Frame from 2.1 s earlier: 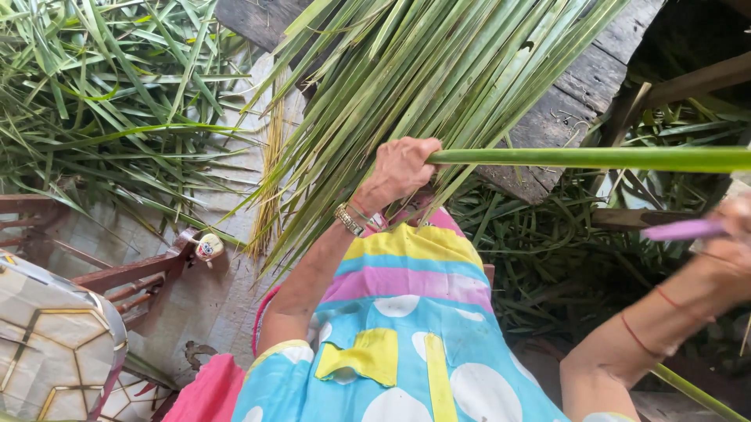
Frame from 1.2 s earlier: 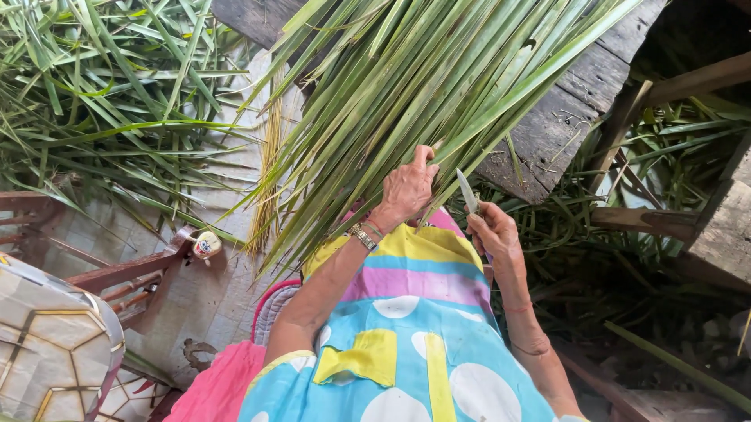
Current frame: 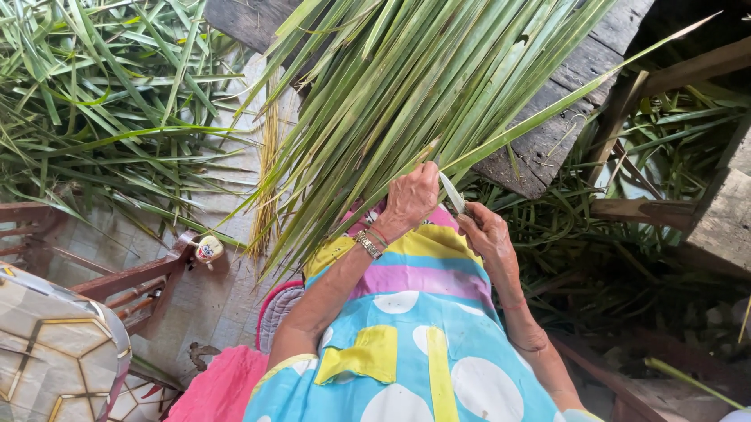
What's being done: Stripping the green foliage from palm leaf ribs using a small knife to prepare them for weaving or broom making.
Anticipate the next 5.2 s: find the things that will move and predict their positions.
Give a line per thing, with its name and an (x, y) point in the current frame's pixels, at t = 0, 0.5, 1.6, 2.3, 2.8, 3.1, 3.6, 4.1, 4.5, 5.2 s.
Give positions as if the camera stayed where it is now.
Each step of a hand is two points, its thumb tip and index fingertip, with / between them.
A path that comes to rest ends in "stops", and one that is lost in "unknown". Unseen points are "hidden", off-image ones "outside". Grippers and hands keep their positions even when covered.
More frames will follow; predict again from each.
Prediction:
small knife with purple handle: (460, 207) (460, 209) (456, 179) (458, 157) (470, 149) (457, 155) (481, 144) (513, 130) (562, 127) (554, 196)
long green palm leaflet with rib: (534, 122) (530, 123) (501, 127) (477, 140) (464, 149) (457, 151) (447, 162) (440, 168) (432, 169) (470, 123)
left hand: (434, 176)/(432, 177) (434, 173)/(433, 176) (430, 166)/(430, 172) (438, 166)/(439, 165) (399, 187)/(405, 188) (422, 176)/(429, 171) (401, 189)/(408, 188) (386, 194)/(383, 198) (371, 191)/(365, 200) (421, 158)/(419, 161)
right hand: (462, 218)/(458, 211) (460, 216)/(457, 209) (448, 183)/(457, 171) (472, 169)/(468, 146) (474, 168)/(470, 146) (466, 170)/(465, 147) (483, 156)/(485, 137) (518, 140)/(521, 119) (567, 134)/(571, 118) (568, 158)/(564, 157)

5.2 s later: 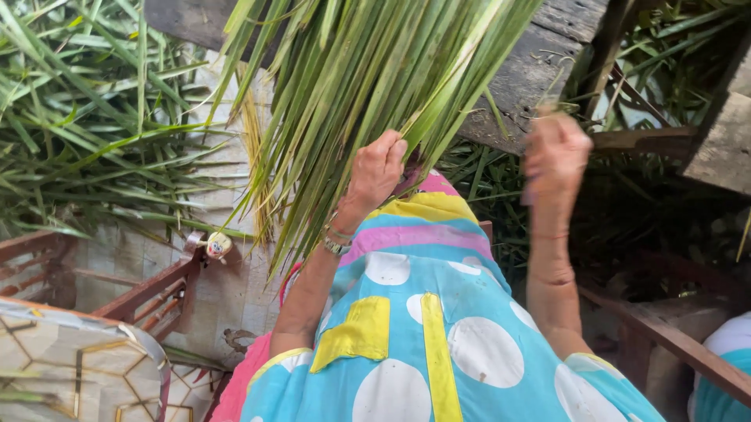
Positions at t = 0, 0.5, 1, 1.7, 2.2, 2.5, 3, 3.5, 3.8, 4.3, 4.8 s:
small knife with purple handle: (540, 158) (449, 158) (510, 134) (508, 165) (516, 183) (536, 170) (438, 165) (425, 175) (426, 172) (435, 167) (421, 180)
long green palm leaflet with rib: (444, 100) (502, 76) (536, 82) (568, 96) (543, 78) (482, 77) (464, 94) (456, 104) (454, 106) (458, 104) (479, 99)
green strip of palm foliage: hidden hidden (560, 97) (574, 128) (551, 164) hidden hidden hidden hidden hidden hidden
left hand: (400, 145)/(399, 148) (455, 111)/(464, 112) (433, 165)/(432, 166) (469, 173)/(467, 182) (470, 170)/(472, 180) (441, 158)/(447, 166) (428, 165)/(432, 169) (415, 162)/(422, 174) (415, 169)/(417, 177) (415, 174)/(421, 179) (409, 171)/(416, 180)
right hand: (548, 118)/(545, 117) (430, 163)/(434, 167) (494, 127)/(488, 136) (496, 162)/(495, 177) (508, 181)/(510, 192) (524, 170)/(532, 174) (440, 173)/(435, 155) (430, 184)/(425, 162) (430, 181)/(428, 157) (436, 172)/(435, 150) (420, 186)/(412, 163)

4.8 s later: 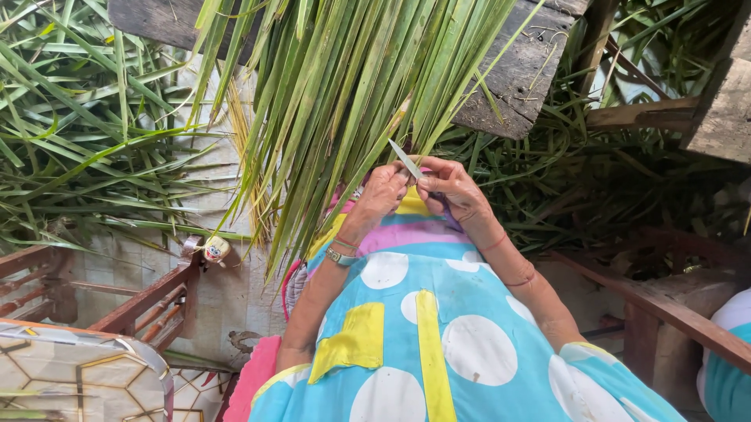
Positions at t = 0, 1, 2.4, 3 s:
small knife with purple handle: (418, 175) (431, 158) (461, 152) (476, 147)
long green palm leaflet with rib: (475, 89) (477, 93) (490, 114) (472, 136)
left hand: (406, 165)/(414, 175) (405, 165)/(414, 175) (401, 183)/(404, 188) (407, 187)/(407, 195)
right hand: (417, 181)/(408, 158) (432, 162)/(431, 146) (459, 148)/(454, 134) (476, 142)/(472, 127)

